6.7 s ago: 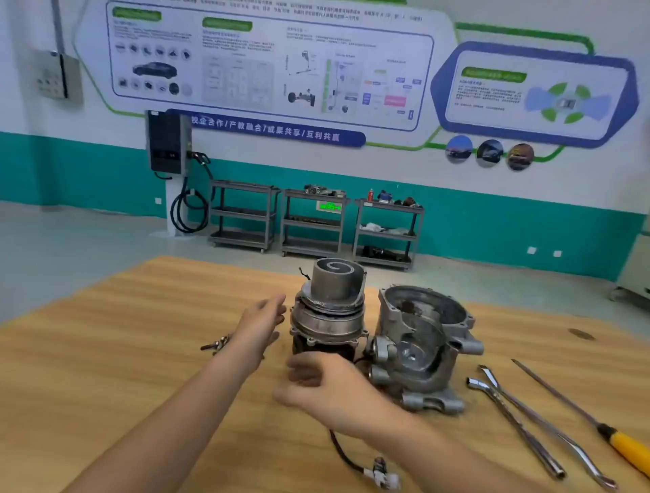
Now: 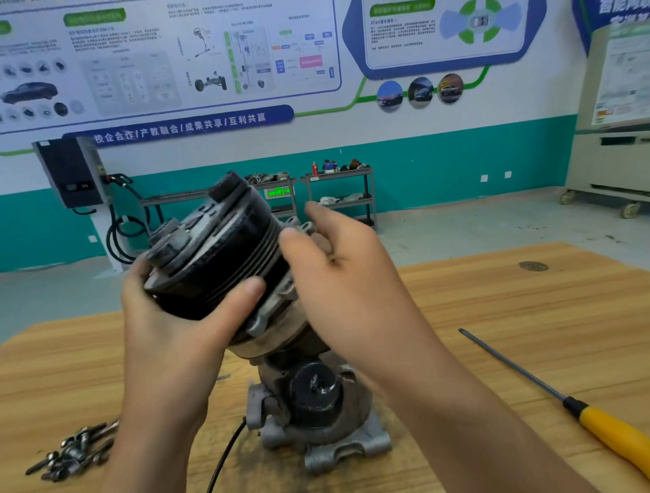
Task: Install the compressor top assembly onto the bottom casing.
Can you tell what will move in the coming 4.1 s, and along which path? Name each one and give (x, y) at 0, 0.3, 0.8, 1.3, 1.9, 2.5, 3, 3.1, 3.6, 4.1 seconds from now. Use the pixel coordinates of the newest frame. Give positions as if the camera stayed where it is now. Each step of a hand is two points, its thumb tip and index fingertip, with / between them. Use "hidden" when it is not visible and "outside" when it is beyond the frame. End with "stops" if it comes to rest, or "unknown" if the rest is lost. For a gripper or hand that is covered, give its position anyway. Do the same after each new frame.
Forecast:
compressor top assembly with black pulley: (244, 280) (272, 276) (314, 285) (312, 287) (305, 302) (297, 294) (303, 308) (303, 307) (302, 309) (302, 294)
left hand: (279, 285)/(222, 221) (310, 293)/(201, 219) (337, 264)/(280, 197) (302, 232)/(277, 191) (279, 258)/(265, 216) (257, 250)/(254, 218) (288, 259)/(270, 244) (290, 260)/(274, 246) (281, 283)/(261, 247) (297, 278)/(262, 216)
right hand: (279, 227)/(278, 205) (308, 232)/(290, 269) (318, 211)/(337, 196) (303, 249)/(309, 247) (289, 276)/(306, 229) (269, 276)/(289, 231) (298, 289)/(307, 249) (300, 289)/(311, 249) (292, 309)/(308, 247) (290, 310)/(311, 240)

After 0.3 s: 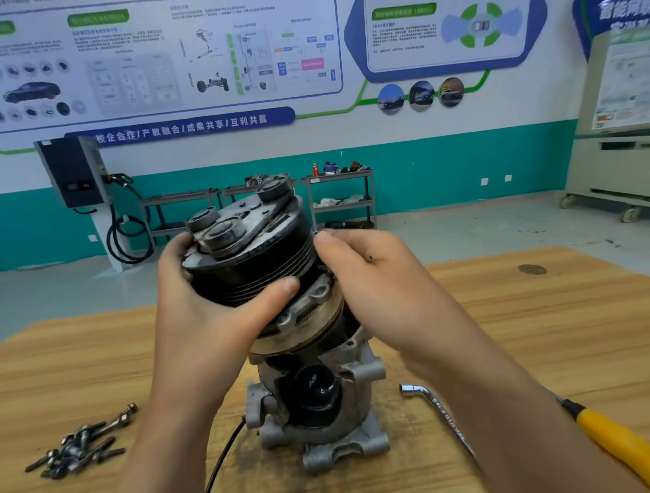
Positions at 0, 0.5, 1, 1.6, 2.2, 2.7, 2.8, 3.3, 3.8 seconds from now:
compressor top assembly with black pulley: (272, 276) (314, 286) (312, 288) (305, 303) (297, 294) (302, 308) (303, 308) (301, 310) (301, 295)
left hand: (310, 294)/(203, 219) (337, 265)/(281, 199) (303, 234)/(278, 192) (279, 259)/(266, 218) (257, 251)/(255, 219) (288, 260)/(271, 245) (290, 261)/(275, 247) (282, 284)/(262, 248) (297, 278)/(263, 217)
right hand: (308, 233)/(291, 269) (319, 213)/(338, 198) (303, 250)/(310, 249) (289, 277)/(307, 230) (270, 276)/(290, 233) (298, 290)/(307, 251) (300, 290)/(311, 250) (292, 310)/(308, 248) (290, 311)/(311, 241)

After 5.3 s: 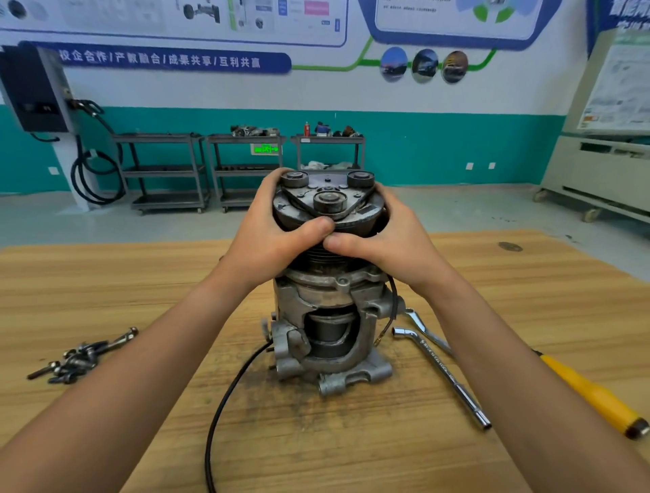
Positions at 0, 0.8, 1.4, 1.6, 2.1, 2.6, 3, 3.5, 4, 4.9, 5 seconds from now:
left hand: (330, 225)/(303, 169) (332, 225)/(307, 173) (329, 224)/(303, 165) (325, 222)/(298, 167) (332, 226)/(299, 169) (337, 228)/(291, 169) (299, 278)/(266, 212) (302, 271)/(288, 239) (267, 250)/(271, 240) (331, 242)/(306, 193) (325, 236)/(303, 192)
right hand: (321, 244)/(340, 190) (323, 242)/(346, 187) (328, 243)/(346, 185) (324, 242)/(342, 183) (328, 241)/(346, 181) (325, 250)/(338, 184) (332, 283)/(340, 214) (315, 288)/(354, 236) (357, 260)/(387, 221) (315, 221)/(328, 187) (308, 213)/(330, 178)

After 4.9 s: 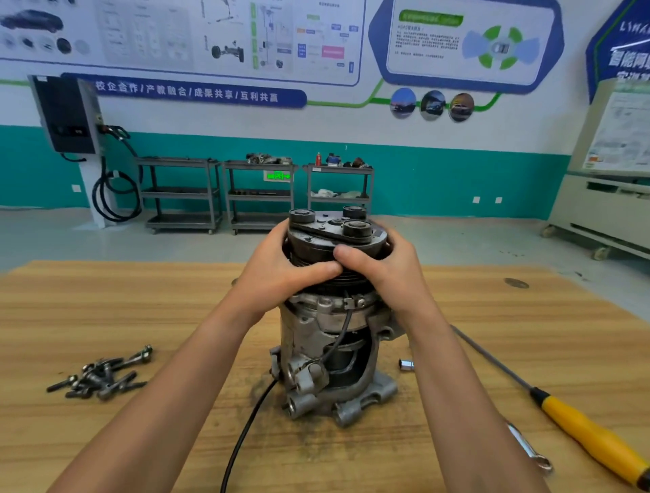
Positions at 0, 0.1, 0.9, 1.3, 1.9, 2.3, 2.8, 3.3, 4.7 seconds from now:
compressor top assembly with black pulley: (335, 264) (332, 262) (333, 251) (332, 262) (335, 268) (335, 267) (341, 250) (348, 266) (330, 261)
left hand: (345, 274)/(323, 228) (340, 269)/(321, 227) (327, 255)/(327, 214) (328, 271)/(322, 234) (329, 275)/(329, 224) (332, 278)/(330, 223) (364, 253)/(334, 200) (389, 271)/(331, 217) (268, 263)/(276, 258)
right hand: (333, 255)/(344, 223) (326, 248)/(345, 214) (327, 224)/(353, 205) (322, 234)/(345, 219) (329, 253)/(355, 218) (331, 259)/(361, 216) (343, 240)/(353, 198) (364, 252)/(345, 218) (380, 256)/(398, 226)

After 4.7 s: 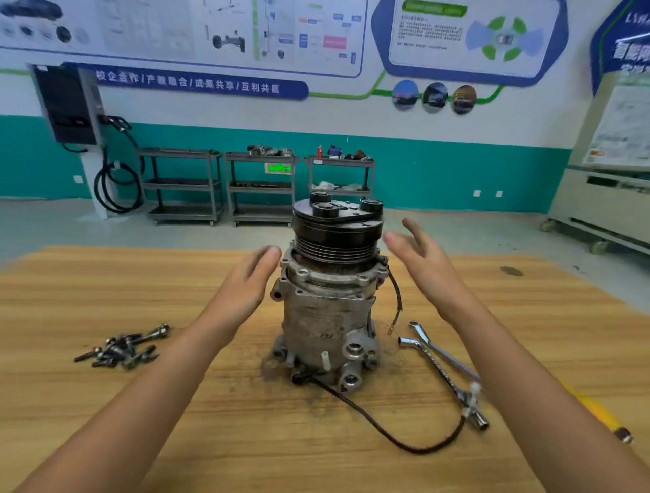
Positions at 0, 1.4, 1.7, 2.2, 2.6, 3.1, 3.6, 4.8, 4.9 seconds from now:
compressor top assembly with black pulley: (335, 242) (327, 245) (330, 235) (324, 244) (327, 246) (320, 244) (330, 246) stops
gray metal compressor bottom casing: (327, 330) (315, 333) stops
left hand: (278, 243)/(284, 241) (322, 255)/(315, 224) (329, 237)/(323, 204) (314, 249)/(313, 223) (324, 256)/(316, 212) (313, 258)/(307, 216) (338, 253)/(312, 206) (319, 233)/(329, 211) (321, 235)/(331, 210)
right hand: (382, 236)/(398, 211) (319, 266)/(347, 201) (323, 251)/(357, 190) (311, 260)/(345, 197) (323, 273)/(349, 197) (311, 269)/(345, 190) (334, 271)/(348, 206) (296, 254)/(352, 196) (303, 258)/(348, 200)

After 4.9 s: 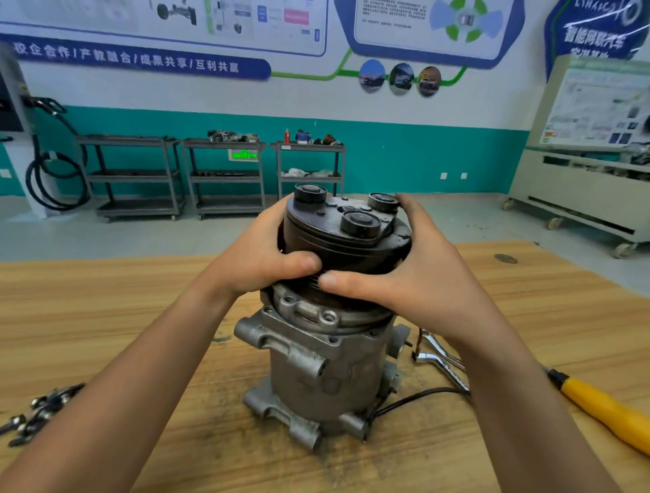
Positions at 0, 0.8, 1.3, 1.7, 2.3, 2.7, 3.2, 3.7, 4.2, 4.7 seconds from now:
compressor top assembly with black pulley: (341, 257) (344, 256) (341, 259) (341, 257) (334, 250) (346, 259) (349, 254) (349, 257) (358, 246) (354, 252)
gray metal compressor bottom casing: (323, 379) (323, 379) (334, 381) (343, 371) (330, 369) (335, 377) stops
left hand: (340, 252)/(333, 207) (358, 273)/(323, 204) (334, 268)/(327, 236) (288, 217)/(307, 232) (229, 257)/(268, 280) (353, 264)/(325, 203) (355, 271)/(328, 196) (357, 267)/(330, 200) (391, 255)/(342, 177) (399, 257)/(325, 192)
right hand: (317, 287)/(361, 195) (357, 289)/(370, 181) (346, 250)/(366, 214) (378, 208)/(382, 196) (422, 237)/(408, 228) (339, 253)/(353, 203) (346, 258)/(372, 184) (338, 247)/(362, 194) (365, 235)/(371, 186) (379, 239)/(346, 186)

